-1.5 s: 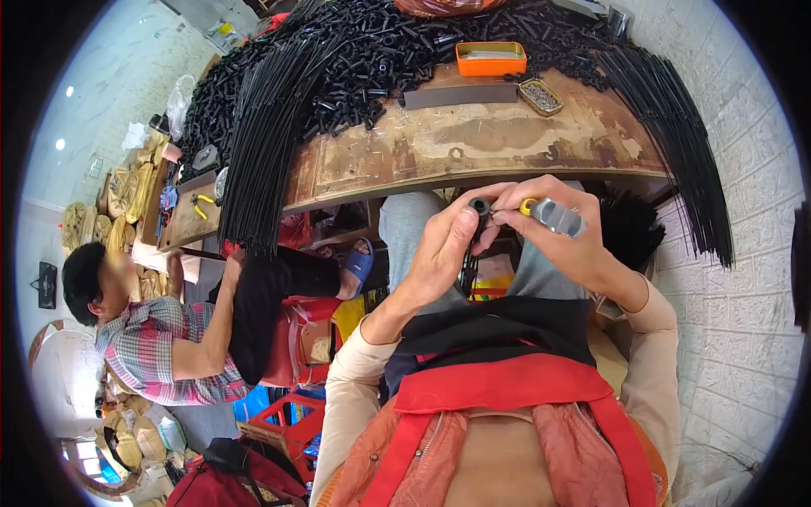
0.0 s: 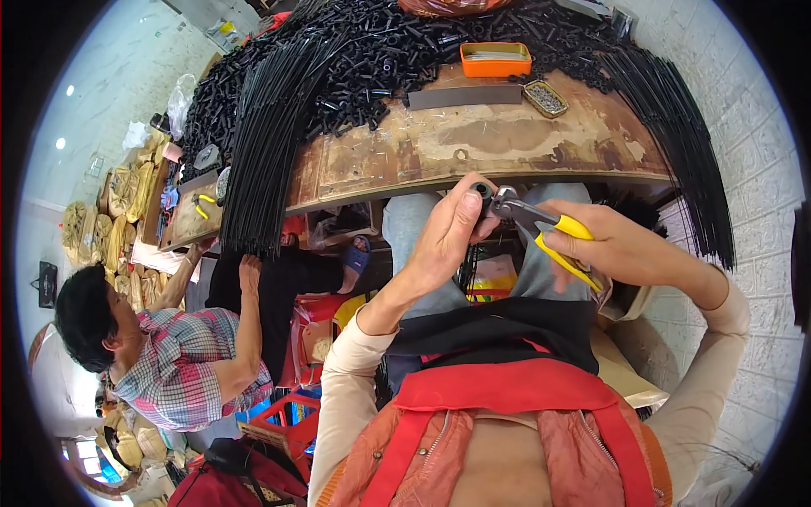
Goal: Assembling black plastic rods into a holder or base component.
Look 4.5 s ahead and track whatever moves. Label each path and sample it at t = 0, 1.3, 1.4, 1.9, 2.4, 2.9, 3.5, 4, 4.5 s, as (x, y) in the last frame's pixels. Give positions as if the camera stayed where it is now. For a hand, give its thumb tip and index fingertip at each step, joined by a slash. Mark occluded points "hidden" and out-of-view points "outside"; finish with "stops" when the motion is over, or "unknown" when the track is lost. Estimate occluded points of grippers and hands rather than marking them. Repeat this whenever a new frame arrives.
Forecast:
yellow-handled cutting pliers: (542, 228) (593, 117) (606, 120) (618, 139) stops
black rod assembly with round hub: (474, 238) (258, 325) hidden hidden hidden hidden hidden hidden hidden
bunch of thin black rods: hidden hidden hidden hidden hidden hidden (683, 68) (571, 8) (476, 95)
left hand: (474, 191)/(497, 208) (259, 209)/(269, 196) (346, 243)/(352, 237) (380, 305)/(381, 297) (424, 247)/(427, 230) (452, 262)/(458, 247) (446, 282)/(454, 266) (499, 100)/(515, 100) (412, 90)/(450, 92)
right hand: (547, 236)/(532, 229) (611, 125)/(611, 111) (614, 124)/(613, 112) (632, 147)/(631, 141) (674, 136)/(677, 134) (689, 120)/(688, 127) (676, 54)/(682, 70) outside (499, 23)/(496, 39)

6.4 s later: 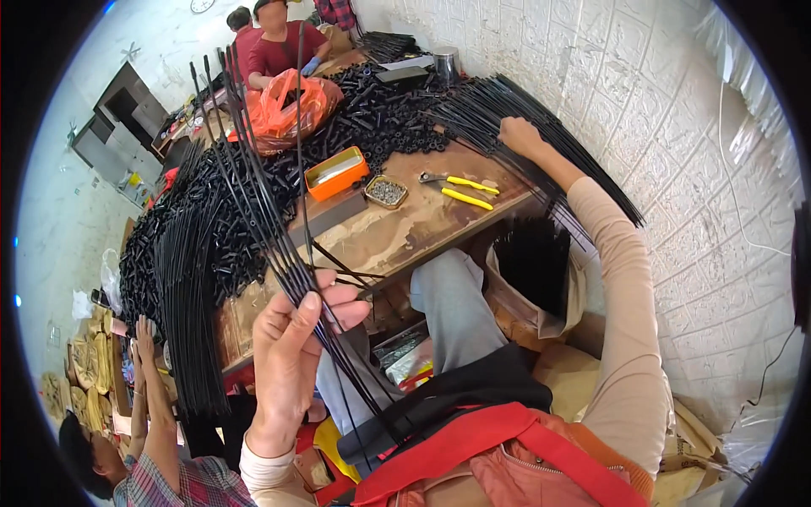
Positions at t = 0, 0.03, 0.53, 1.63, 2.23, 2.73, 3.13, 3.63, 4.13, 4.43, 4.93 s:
bunch of thin black rods: (291, 273) (295, 271) (264, 266) (280, 284) (289, 295) (315, 284) (314, 268) (286, 255) (280, 251) (283, 264) (285, 273)
left hand: (312, 296)/(329, 280) (311, 291)/(330, 278) (268, 267)/(288, 259) (257, 276)/(298, 261) (274, 287)/(312, 273) (279, 240)/(316, 233) (296, 302)/(299, 284) (291, 299)/(288, 276) (306, 304)/(292, 267) (298, 282)/(280, 244) (293, 277)/(282, 247)
right hand: (500, 136)/(507, 132) (499, 137)/(504, 134) (439, 112)/(431, 95) (243, 216)/(236, 230) (238, 246)/(235, 250) (341, 343)/(333, 340) (326, 310)/(315, 304) (329, 284)/(308, 269) (343, 167)/(341, 165) (328, 162)/(327, 161) (330, 156)/(330, 155)

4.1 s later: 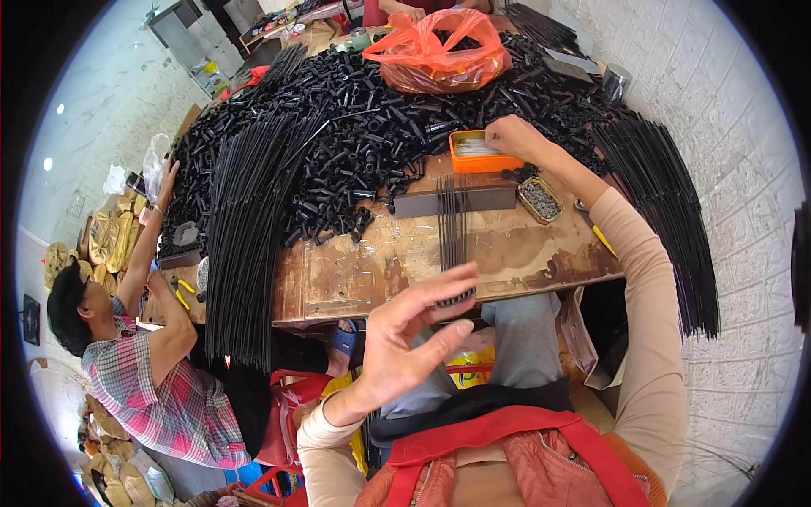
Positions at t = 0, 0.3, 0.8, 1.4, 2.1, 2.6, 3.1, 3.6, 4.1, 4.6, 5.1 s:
bunch of thin black rods: (452, 247) (454, 267) (449, 279) (445, 289) (445, 295) (446, 285) (451, 251) (452, 245) stops
thin metal wire: hidden hidden hidden (466, 260) (454, 277) (415, 279) (443, 263) (453, 319) (446, 307) (451, 306) (456, 305)
left hand: (464, 327)/(468, 280) (466, 298)/(457, 238) (460, 288)/(458, 244) (442, 268)/(447, 243) (448, 284)/(455, 258) (450, 301)/(451, 256) (468, 311)/(479, 267) stops
right hand: (495, 144)/(492, 141) (487, 133)/(485, 131) (496, 129)/(495, 128) (515, 272)/(463, 256) (501, 288)/(470, 276) (504, 275)/(470, 264) (505, 189)/(503, 188) (490, 149)/(488, 147) (493, 147)/(489, 144) (492, 140)/(493, 138) (497, 191)/(476, 178)

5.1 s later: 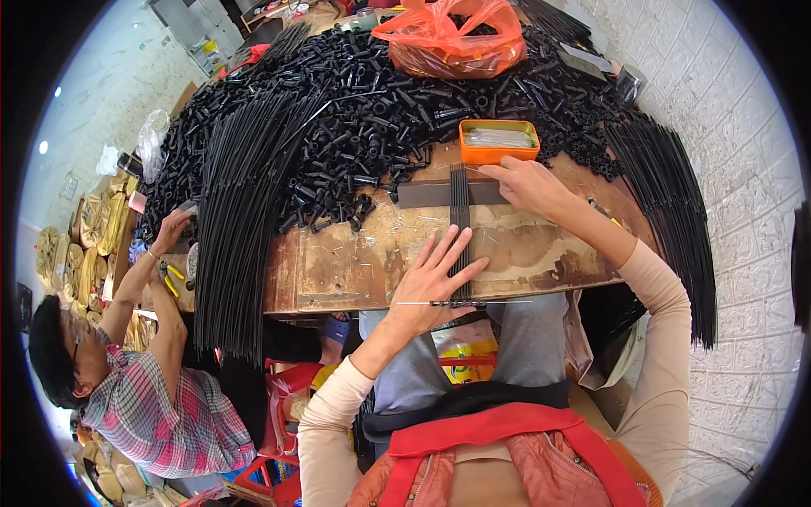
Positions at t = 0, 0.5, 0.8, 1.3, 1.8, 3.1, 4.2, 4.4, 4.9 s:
bunch of thin black rods: (460, 236) (459, 236) (458, 236) (459, 237) (459, 237) (460, 257) (460, 316) stops
thin metal wire: (459, 303) (458, 303) (457, 303) (462, 303) (458, 303) (444, 344) (443, 445) (444, 443) (448, 437)
right hand: (506, 185)/(485, 169) (506, 186)/(489, 174) (495, 181)/(482, 171) (489, 182)/(476, 172) (484, 174)/(483, 168) (503, 139)/(500, 137) (496, 183)/(481, 177) (497, 183)/(483, 177) (481, 179)/(475, 175)

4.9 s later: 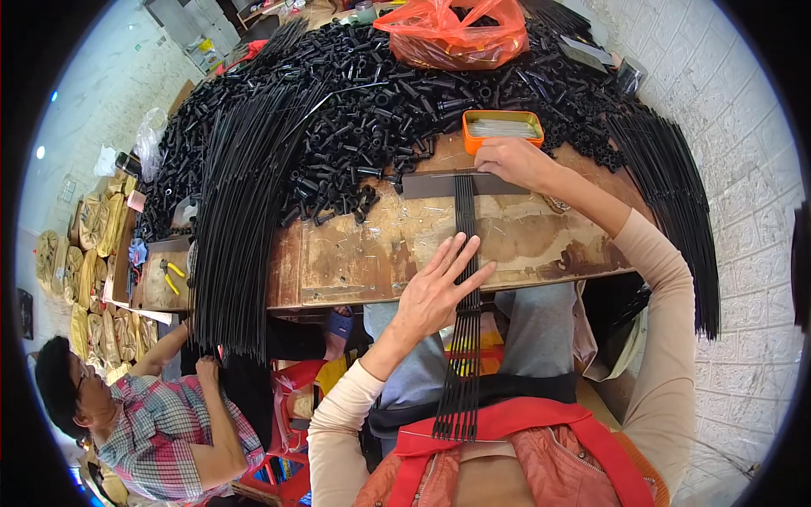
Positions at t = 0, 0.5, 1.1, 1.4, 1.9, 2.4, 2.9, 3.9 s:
bunch of thin black rods: (468, 304) (468, 302) (469, 268) (458, 259) (507, 199) (506, 215) (556, 292) (484, 298)
thin metal wire: (456, 430) (459, 424) (468, 266) (424, 194) hidden hidden hidden hidden
right hand: (486, 169)/(480, 165) (490, 166)/(487, 164) (475, 321)/(467, 300) (474, 298)/(465, 289) (497, 247)/(484, 241) (623, 157)/(639, 62) (598, 188)/(557, 216) (477, 301)/(472, 295)

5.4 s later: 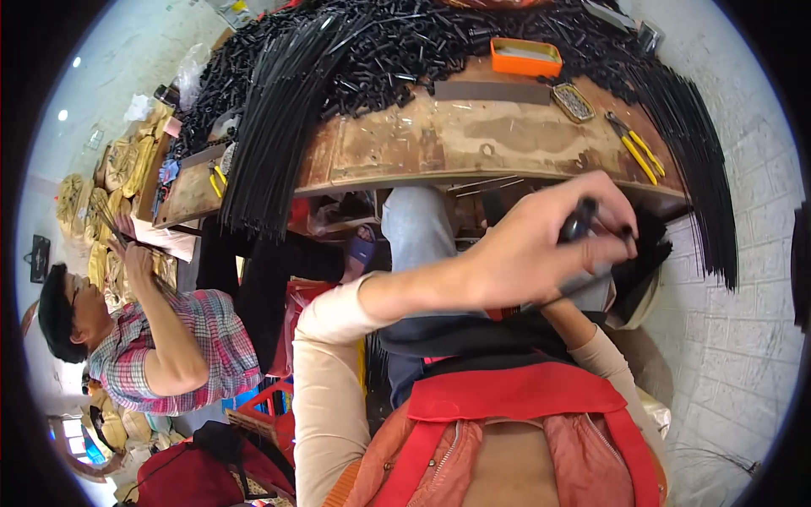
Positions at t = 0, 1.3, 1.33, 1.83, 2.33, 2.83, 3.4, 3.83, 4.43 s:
thin metal wire: (489, 189) (503, 217) (503, 217) (505, 215) stops
thin metal wire: (484, 183) (500, 210) (500, 211) (502, 207) stops
long black plastic sleeve: (578, 221) (438, 225) (438, 225) (440, 224) (443, 220) (440, 224) stops
short black plastic hub: (626, 233) (462, 203) (463, 203) (466, 206) (464, 202) (466, 201) (470, 200) (473, 201) (477, 204)
left hand: (602, 232)/(611, 202) (455, 206)/(462, 202) (456, 206)/(463, 202) (462, 207)/(463, 203) (462, 204)/(464, 202) (463, 205)/(460, 186) (465, 207)/(469, 196) (467, 208)/(473, 195) (470, 212)/(477, 199)
right hand: (509, 229)/(503, 214) (492, 265)/(489, 261) stops

